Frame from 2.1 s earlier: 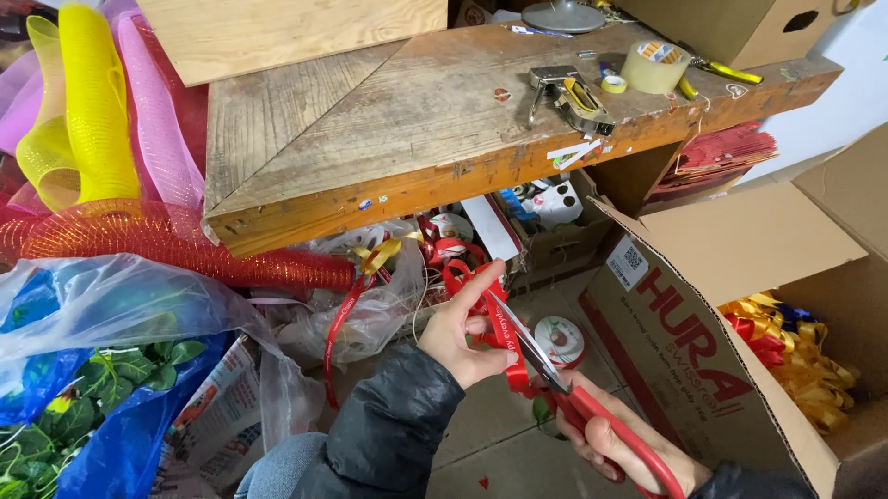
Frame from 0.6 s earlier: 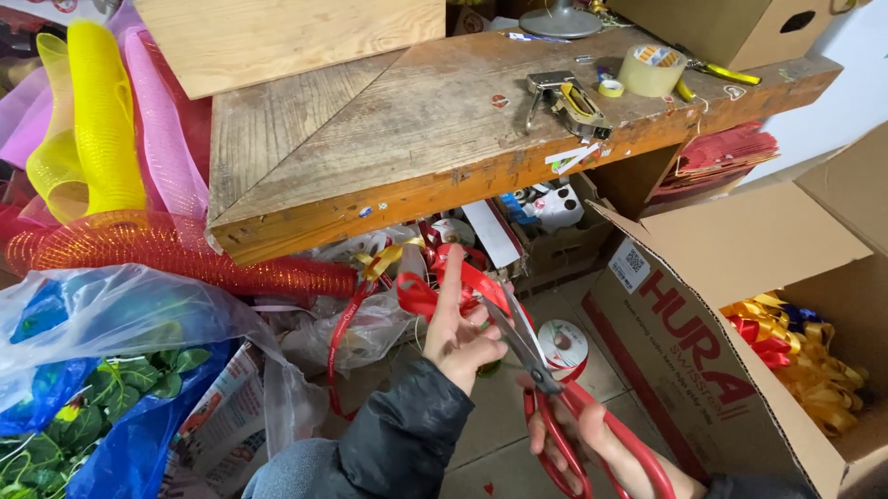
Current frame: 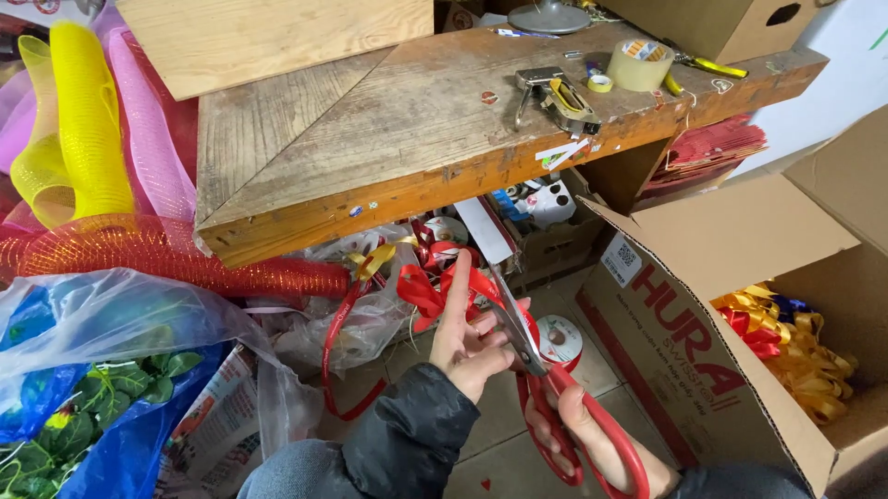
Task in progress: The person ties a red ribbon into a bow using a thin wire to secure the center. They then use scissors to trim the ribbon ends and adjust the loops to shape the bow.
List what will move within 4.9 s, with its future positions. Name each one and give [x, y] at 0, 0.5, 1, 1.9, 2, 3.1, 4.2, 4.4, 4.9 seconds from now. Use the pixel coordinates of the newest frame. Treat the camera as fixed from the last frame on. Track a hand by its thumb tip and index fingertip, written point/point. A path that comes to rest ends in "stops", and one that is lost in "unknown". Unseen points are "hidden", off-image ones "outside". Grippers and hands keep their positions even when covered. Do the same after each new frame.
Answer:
red-handled scissors: [547, 377] [544, 379] [546, 382] [557, 426] [570, 432] [471, 109] [485, 123] stops
red ribbon bow: [444, 291] [444, 284] [454, 296] [769, 193] outside hidden hidden hidden hidden
red printed ribbon strip: hidden hidden hidden hidden hidden [477, 386] [477, 386] [477, 386] [497, 382]
left hand: [513, 346]/[466, 252] [519, 348]/[465, 255] [516, 339]/[468, 256] [817, 230]/[847, 209] outside [406, 255]/[402, 244] [394, 247]/[396, 237] [404, 246]/[408, 239] [430, 262]/[433, 256]
right hand: [571, 384]/[503, 379] [564, 383]/[498, 375] [555, 382]/[498, 381] [534, 431]/[513, 393] [539, 425]/[537, 419] [471, 127]/[490, 115] [461, 181]/[455, 177] [499, 337]/[494, 332] [476, 383]/[493, 392]

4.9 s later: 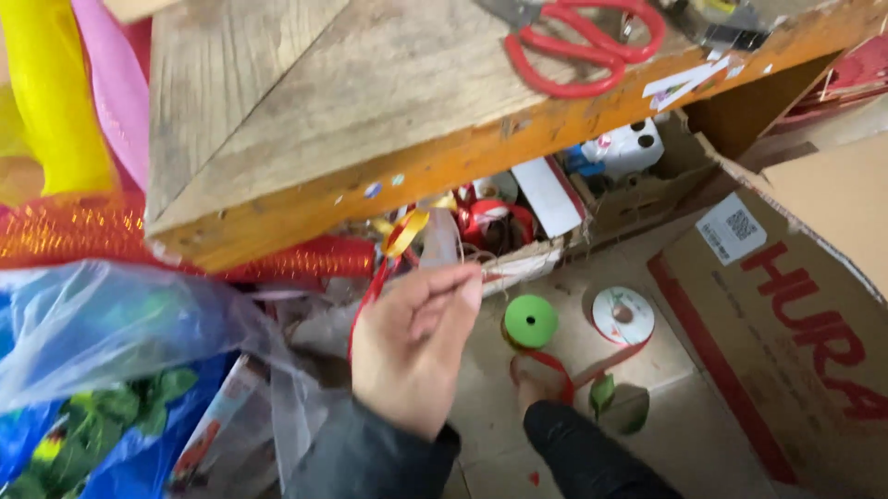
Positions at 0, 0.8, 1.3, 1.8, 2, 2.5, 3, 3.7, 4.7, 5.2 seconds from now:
red printed ribbon strip: [544, 371] outside [846, 480] outside outside outside outside outside [759, 487] [769, 488]
thin wire: hidden hidden hidden [671, 367] [678, 381] [671, 378] hidden hidden [684, 385] [674, 387]
left hand: [473, 287]/[476, 268] [705, 427]/[691, 356] [606, 333]/[614, 331] [638, 351]/[639, 334] [658, 369]/[651, 366] [652, 360]/[646, 366] [670, 371]/[687, 357] [669, 412]/[668, 367] [633, 349]/[627, 340] [638, 354]/[630, 346]
right hand: [516, 361]/[535, 369] [703, 452]/[715, 456] outside/[868, 325] [698, 383]/[700, 362] [687, 396]/[689, 378] [693, 387]/[685, 374] [730, 353]/[707, 367] [867, 409]/[819, 415] [709, 393]/[700, 383] [695, 398]/[694, 390]

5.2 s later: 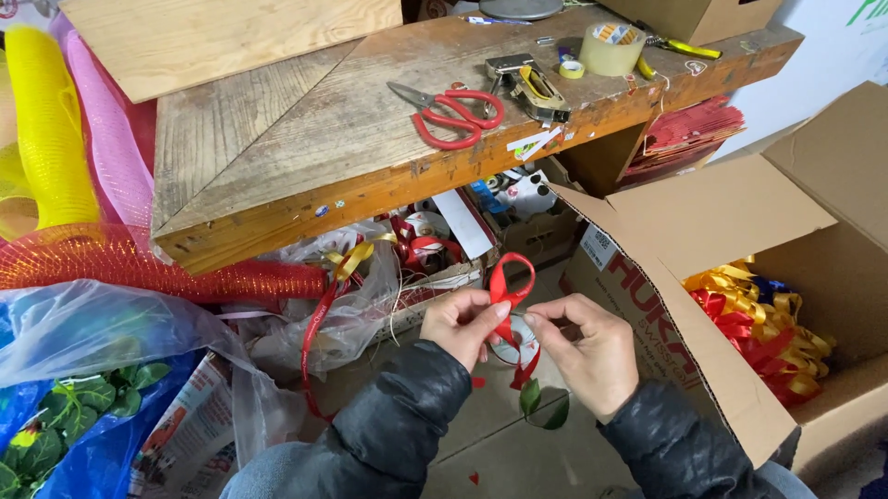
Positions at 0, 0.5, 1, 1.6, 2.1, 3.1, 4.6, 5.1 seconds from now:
red printed ribbon strip: [506, 302] [518, 311] [512, 301] [509, 301] [511, 302] [516, 302] [689, 271] [503, 340]
thin wire: [519, 316] [518, 326] [517, 336] hidden hidden hidden hidden hidden
left hand: [506, 307]/[504, 306] [508, 314]/[510, 315] [504, 307]/[506, 295] [497, 308]/[496, 284] [497, 307]/[490, 284] [504, 306]/[489, 276] [541, 382]/[524, 374] [462, 271]/[449, 260]
right hand: [531, 320]/[531, 317] [522, 328]/[518, 325] [532, 316]/[527, 310] [538, 314]/[526, 310] [533, 316]/[523, 311] [531, 308]/[523, 296] [780, 226]/[792, 239] [495, 428]/[489, 445]

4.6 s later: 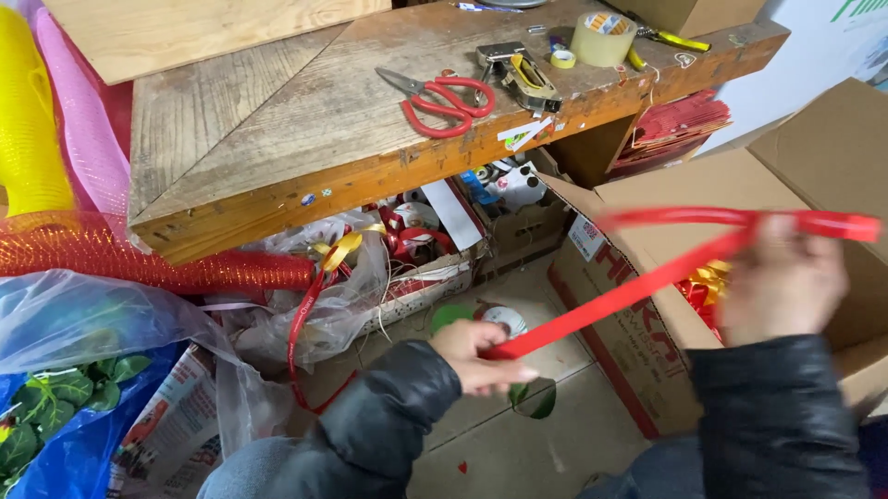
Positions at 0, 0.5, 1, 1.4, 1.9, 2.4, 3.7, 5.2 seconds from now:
red printed ribbon strip: [680, 263] [496, 333] [514, 408] [501, 375] [508, 325] [514, 327] [514, 322] [546, 338]
left hand: [533, 375]/[515, 367] [456, 264]/[442, 252] [515, 338]/[502, 396] [482, 297]/[493, 295] [486, 312]/[471, 293] [501, 336]/[490, 283] [493, 329]/[488, 279] [505, 326]/[508, 323]
right hand: [769, 219]/[781, 232] [486, 421]/[480, 438] [501, 450]/[483, 443] [490, 411]/[492, 410] [515, 310]/[511, 305] [524, 310]/[517, 303] [515, 311]/[510, 307] [533, 341]/[530, 351]

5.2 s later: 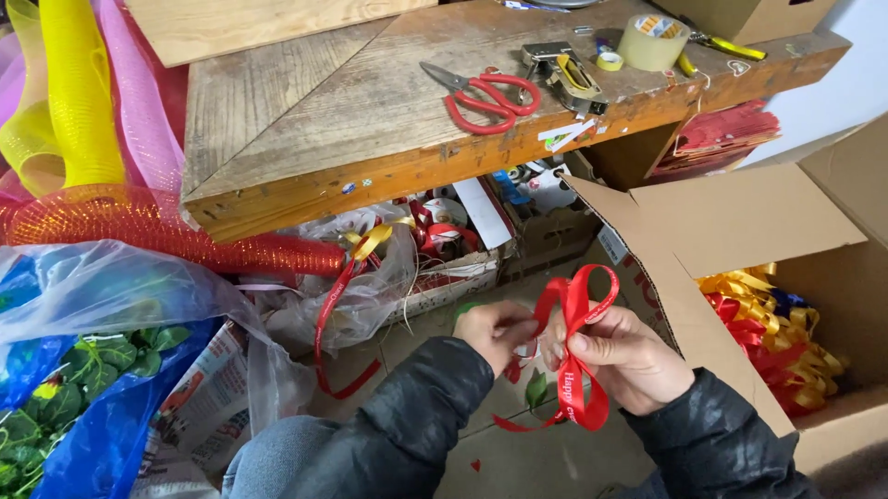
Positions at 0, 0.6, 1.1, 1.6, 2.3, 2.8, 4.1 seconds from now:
red printed ribbon strip: [576, 340] [562, 314] [558, 310] [550, 310] [554, 315] [548, 323] [548, 388]
left hand: [532, 325]/[535, 323] [526, 325]/[526, 284] [525, 331]/[534, 293] [526, 335]/[535, 299] [537, 334]/[543, 291] [539, 341]/[542, 293] [542, 340]/[538, 367]
right hand: [567, 340]/[562, 351] [565, 318]/[553, 301] [557, 316]/[547, 302] [551, 311]/[546, 308] [538, 317]/[539, 307] [525, 317]/[524, 308] [532, 424]/[526, 425]

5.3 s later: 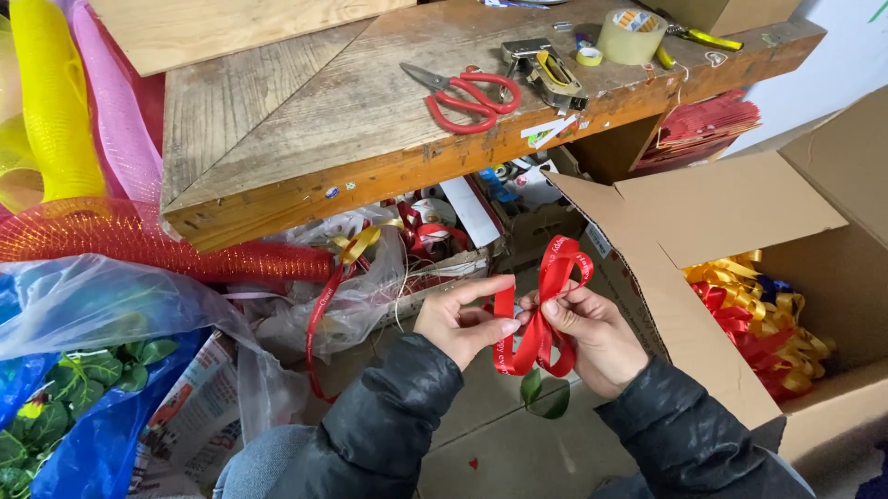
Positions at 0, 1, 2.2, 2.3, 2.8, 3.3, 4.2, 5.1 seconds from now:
red printed ribbon strip: [541, 312] [544, 309] [574, 311] [574, 323] [560, 312] [552, 310] [544, 305] [543, 312]
left hand: [513, 327]/[504, 283] [525, 334]/[517, 284] [506, 317]/[499, 278] [522, 326]/[509, 290] [508, 310]/[495, 273] [517, 326]/[513, 287] [519, 329]/[523, 293] [534, 324]/[527, 279]
right hand: [542, 300]/[533, 295] [541, 298]/[533, 294] [560, 308]/[550, 295] [562, 311]/[551, 311] [554, 321]/[543, 310] [551, 312]/[539, 293] [538, 313]/[529, 296] [532, 314]/[527, 296]

